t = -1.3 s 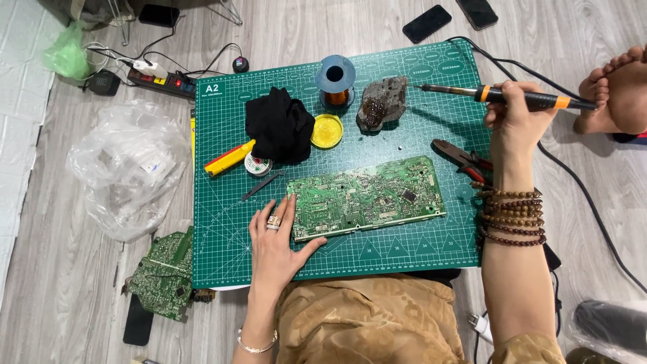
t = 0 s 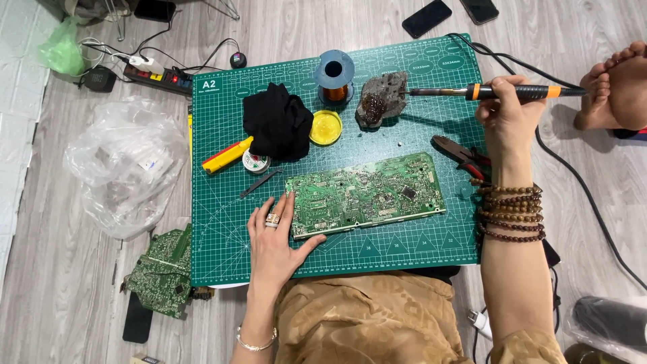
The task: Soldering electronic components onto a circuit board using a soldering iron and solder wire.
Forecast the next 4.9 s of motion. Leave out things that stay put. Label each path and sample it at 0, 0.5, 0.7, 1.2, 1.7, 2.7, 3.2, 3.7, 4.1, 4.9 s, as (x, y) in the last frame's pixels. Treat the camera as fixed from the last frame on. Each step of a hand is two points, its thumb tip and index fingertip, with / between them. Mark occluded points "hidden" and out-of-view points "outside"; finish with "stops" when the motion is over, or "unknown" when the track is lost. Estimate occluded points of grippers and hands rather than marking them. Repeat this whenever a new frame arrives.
black and orange soldering iron: (495, 92) (496, 92) (498, 92) (495, 88) (495, 88) (489, 91) (490, 91) (493, 91) (492, 91) (458, 106)
right hand: (499, 80)/(498, 84) (500, 83)/(501, 85) (503, 82)/(503, 84) (497, 81)/(489, 80) (498, 76)/(495, 90) (498, 78)/(486, 82) (490, 86)/(489, 81) (498, 82)/(492, 83) (499, 80)/(495, 84) (452, 102)/(452, 99)

